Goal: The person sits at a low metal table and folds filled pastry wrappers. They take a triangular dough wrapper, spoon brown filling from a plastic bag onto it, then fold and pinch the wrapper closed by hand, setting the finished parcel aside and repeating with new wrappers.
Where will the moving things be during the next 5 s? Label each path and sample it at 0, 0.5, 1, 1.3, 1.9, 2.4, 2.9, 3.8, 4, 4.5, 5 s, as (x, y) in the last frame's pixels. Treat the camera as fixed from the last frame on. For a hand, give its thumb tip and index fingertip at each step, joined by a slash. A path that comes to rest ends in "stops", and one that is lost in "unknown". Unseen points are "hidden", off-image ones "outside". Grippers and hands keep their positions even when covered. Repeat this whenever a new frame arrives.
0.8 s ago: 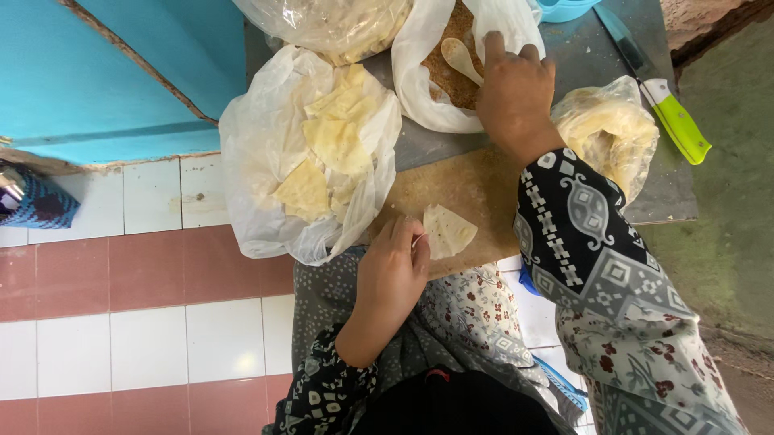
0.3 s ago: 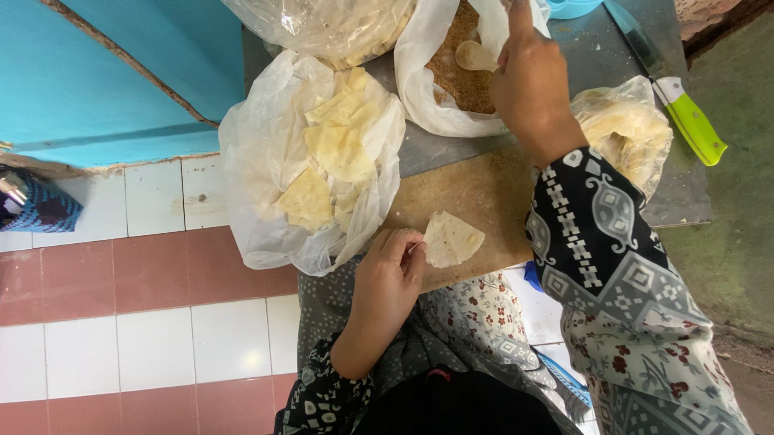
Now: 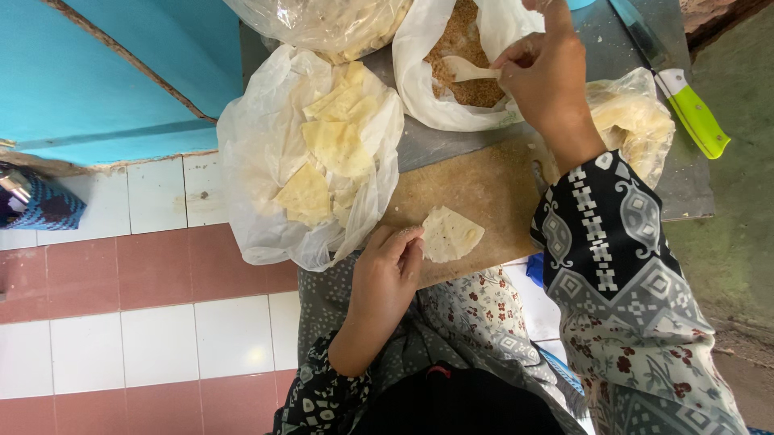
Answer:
small cream plastic spoon: (472, 71) (493, 75) (493, 172) (479, 239) (478, 240) (480, 242) (481, 240) (477, 73) stops
left hand: (419, 243)/(419, 230) (421, 247)/(421, 228) (420, 244)/(416, 237) (422, 241)/(418, 233) (423, 242)/(422, 230) (426, 243)/(425, 232) (424, 245)/(425, 231) (444, 252)/(439, 237) (435, 257)/(437, 239) (439, 249)/(426, 233) (438, 255)/(445, 235)
right hand: (509, 63)/(526, 6) (539, 76)/(561, 31) (553, 167)/(575, 122) (525, 233)/(535, 192) (519, 240)/(522, 201) (523, 241)/(526, 211) (524, 238)/(530, 202) (477, 229)/(493, 206) (479, 229)/(485, 178) (452, 238)/(453, 179) (477, 258)/(456, 231)

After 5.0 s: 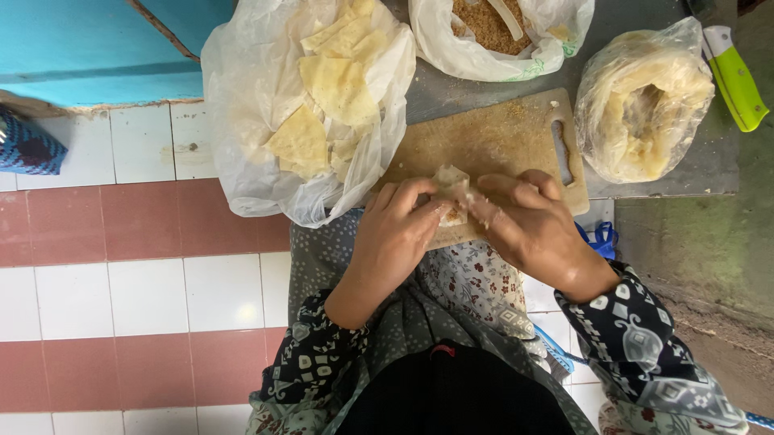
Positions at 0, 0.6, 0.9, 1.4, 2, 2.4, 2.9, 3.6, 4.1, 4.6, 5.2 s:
pale triangular dough wrapper: (451, 196) (449, 188) (451, 185) (444, 189) (444, 181) (446, 187) (443, 178) (434, 170) (399, 170) hidden hidden
yellowish triangular dough wrapper: (299, 143) (299, 143) (299, 143) (299, 143) (299, 143) (299, 143) (299, 143) (298, 133) (300, 136) (305, 127) (315, 126)
left hand: (439, 218)/(448, 197) (448, 219)/(444, 203) (450, 209)/(444, 201) (438, 217)/(438, 201) (445, 207)/(439, 195) (446, 206)/(448, 176) (437, 196)/(434, 165) (346, 165)/(334, 138) (267, 132)/(250, 111) (283, 137)/(275, 124) (323, 145)/(319, 129)
right hand: (480, 224)/(462, 192) (463, 208)/(485, 167) (466, 213)/(481, 175) (460, 211)/(461, 173) (456, 196)/(463, 153) (455, 206)/(459, 165) (447, 199)/(454, 158) (452, 193)/(443, 134) (411, 179)/(390, 101) outside (334, 144)/(353, 51)

